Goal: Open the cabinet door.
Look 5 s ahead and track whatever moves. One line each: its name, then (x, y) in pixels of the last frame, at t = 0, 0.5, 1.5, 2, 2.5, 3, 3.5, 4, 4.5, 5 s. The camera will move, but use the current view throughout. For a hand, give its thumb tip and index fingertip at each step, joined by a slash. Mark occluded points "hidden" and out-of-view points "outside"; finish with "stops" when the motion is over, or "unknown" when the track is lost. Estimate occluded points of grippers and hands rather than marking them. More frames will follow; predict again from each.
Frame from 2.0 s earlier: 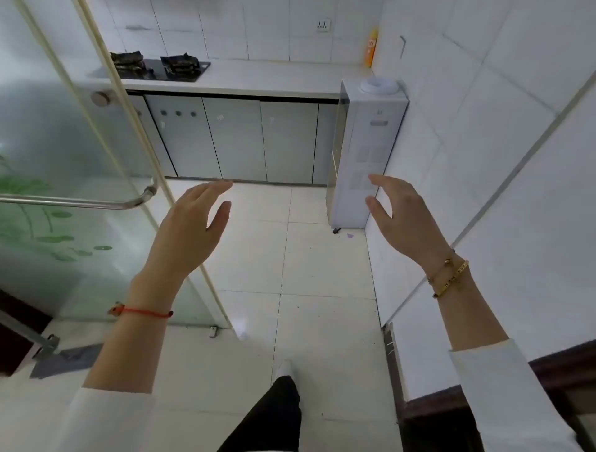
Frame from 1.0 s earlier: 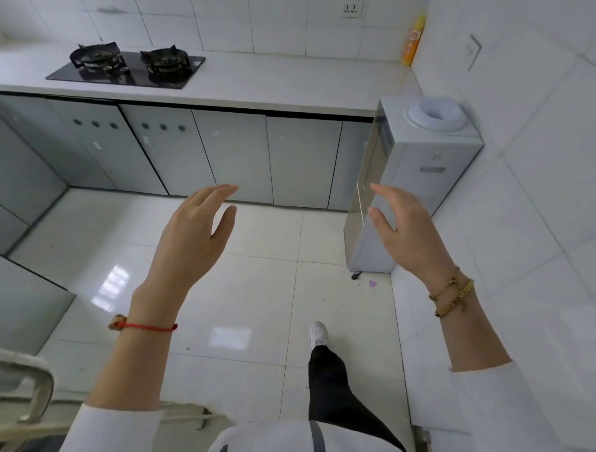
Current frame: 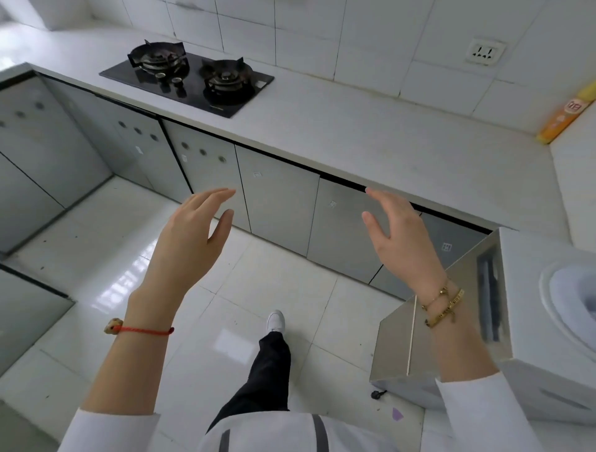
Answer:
grey cabinet door with black trim: (277, 203) (277, 203) (277, 203) (277, 203) (277, 203) (276, 194) (275, 197) (272, 206) (264, 218) (254, 227)
left hand: (227, 213)/(232, 193) (248, 117)/(252, 107) (278, 128)/(281, 121) (281, 185)/(283, 178) (295, 192)/(297, 184) (306, 172)/(307, 167) (304, 175)/(306, 171) (292, 191)/(293, 183) (280, 217)/(271, 204) (257, 225)/(249, 213)
right hand: (366, 213)/(367, 189) (339, 122)/(342, 109) (339, 133)/(339, 124) (324, 181)/(326, 172) (320, 190)/(322, 179) (318, 185)/(321, 174) (316, 186)/(318, 174) (307, 194)/(306, 182) (283, 210)/(279, 198) (259, 214)/(253, 204)

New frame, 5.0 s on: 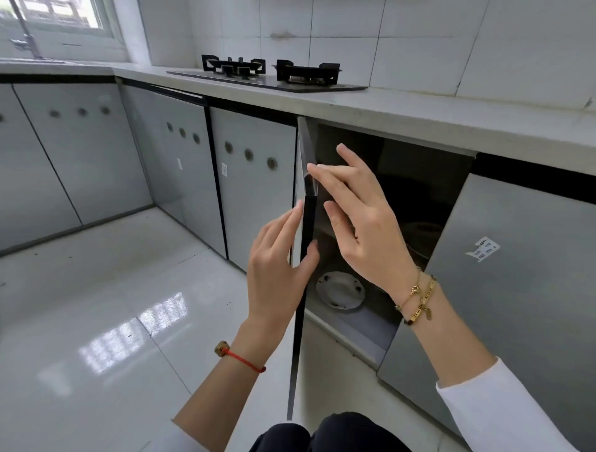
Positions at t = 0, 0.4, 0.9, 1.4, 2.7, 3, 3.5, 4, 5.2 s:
grey cabinet door with black trim: (300, 270) (264, 262) (236, 249) (230, 238) (226, 221) stops
grey cabinet door with black trim: (503, 322) (503, 322) (503, 322) (503, 322) (503, 322) (503, 322) (552, 314) (566, 323) outside
left hand: (313, 241)/(300, 202) (238, 232)/(225, 197) (169, 215)/(152, 178) (147, 205)/(130, 168) (345, 205)/(342, 177) (415, 210)/(413, 182) (459, 208)/(460, 194) (452, 224)/(454, 212) outside
right hand: (329, 199)/(319, 164) (244, 188)/(229, 153) (169, 173)/(150, 136) (146, 160)/(126, 124) (381, 187)/(386, 158) (446, 192)/(460, 159) (473, 191)/(491, 156) (473, 204)/(490, 166) outside

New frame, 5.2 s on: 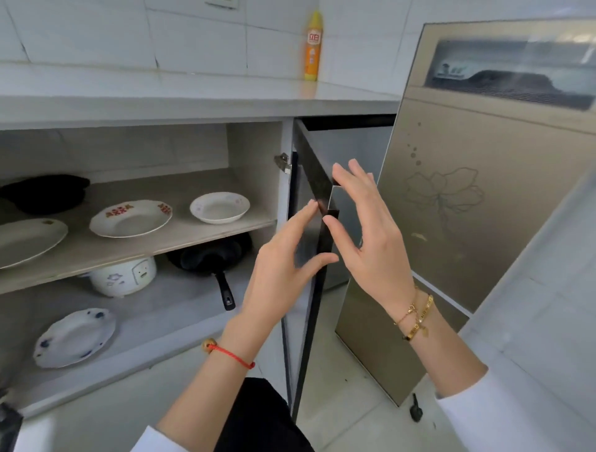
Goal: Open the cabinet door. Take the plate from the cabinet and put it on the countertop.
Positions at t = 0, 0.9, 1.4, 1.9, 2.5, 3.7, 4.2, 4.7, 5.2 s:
grey cabinet door with black trim: (310, 270) (353, 242) (347, 243) (349, 294) stops
white plate with orange fruit motif: (21, 242) (21, 242) (21, 242) (21, 242) (21, 242) (13, 241) (17, 268) (40, 317) (34, 326)
left hand: (338, 256)/(314, 200) (426, 255)/(421, 206) (400, 253)/(393, 205) (214, 237)/(202, 197) outside outside outside outside outside
right hand: (331, 211)/(342, 169) (450, 196)/(465, 161) (444, 196)/(446, 158) (268, 201)/(261, 169) (97, 224)/(91, 205) (62, 229)/(63, 232) (74, 259)/(72, 255) (103, 302)/(105, 290) (103, 311)/(102, 297)

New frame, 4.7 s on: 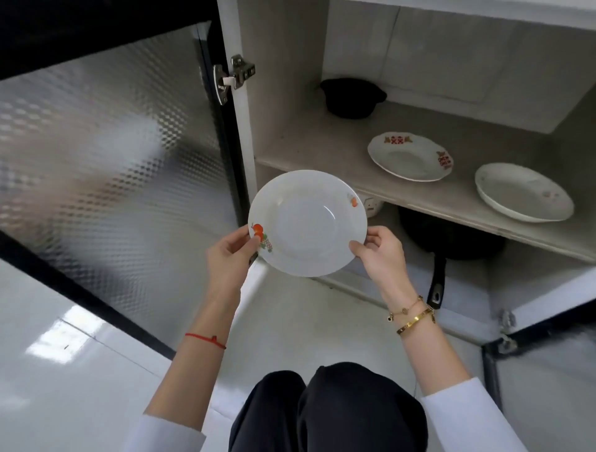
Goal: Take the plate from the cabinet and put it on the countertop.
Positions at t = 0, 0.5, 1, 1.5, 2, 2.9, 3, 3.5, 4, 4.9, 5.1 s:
white plate with orange fruit motif: (307, 223) (302, 231) (283, 84) hidden hidden outside outside outside outside stops
left hand: (261, 234)/(261, 226) (253, 246)/(252, 234) (161, 69)/(164, 68) unknown
right hand: (351, 242)/(358, 230) (350, 254)/(356, 241) (383, 134)/(397, 107) unknown

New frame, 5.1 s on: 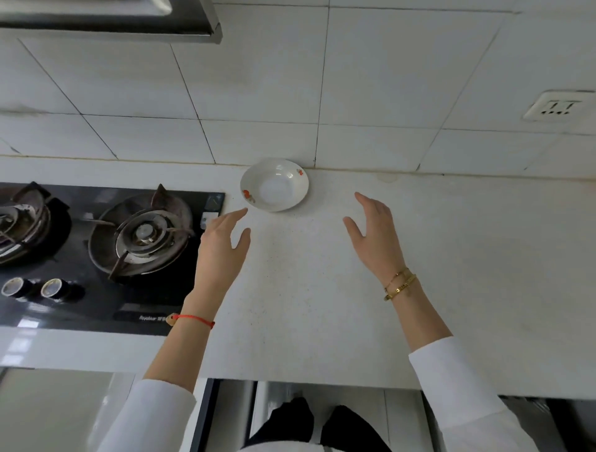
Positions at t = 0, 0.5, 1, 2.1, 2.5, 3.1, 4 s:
scalloped white plate with red pattern: hidden hidden hidden (352, 335) (352, 335) (352, 335) (349, 322)
left hand: (247, 229)/(243, 208) (291, 350)/(284, 318) outside (330, 431)/(329, 414) (323, 387)/(322, 375) (326, 339)/(321, 327) (329, 327)/(325, 319)
right hand: (348, 216)/(358, 193) (429, 337)/(436, 300) outside/(493, 420) (407, 426)/(406, 404) (376, 382)/(379, 366) (373, 333)/(376, 323) (370, 319)/(369, 314)

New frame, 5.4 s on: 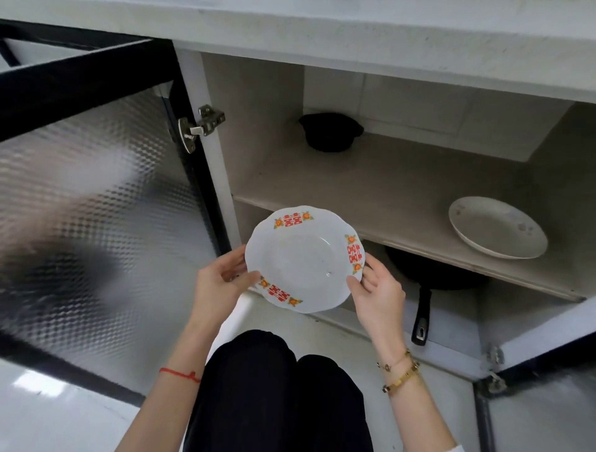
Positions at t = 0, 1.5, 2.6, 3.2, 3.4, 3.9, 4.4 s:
scalloped white plate with red pattern: (304, 258) hidden outside outside outside outside outside

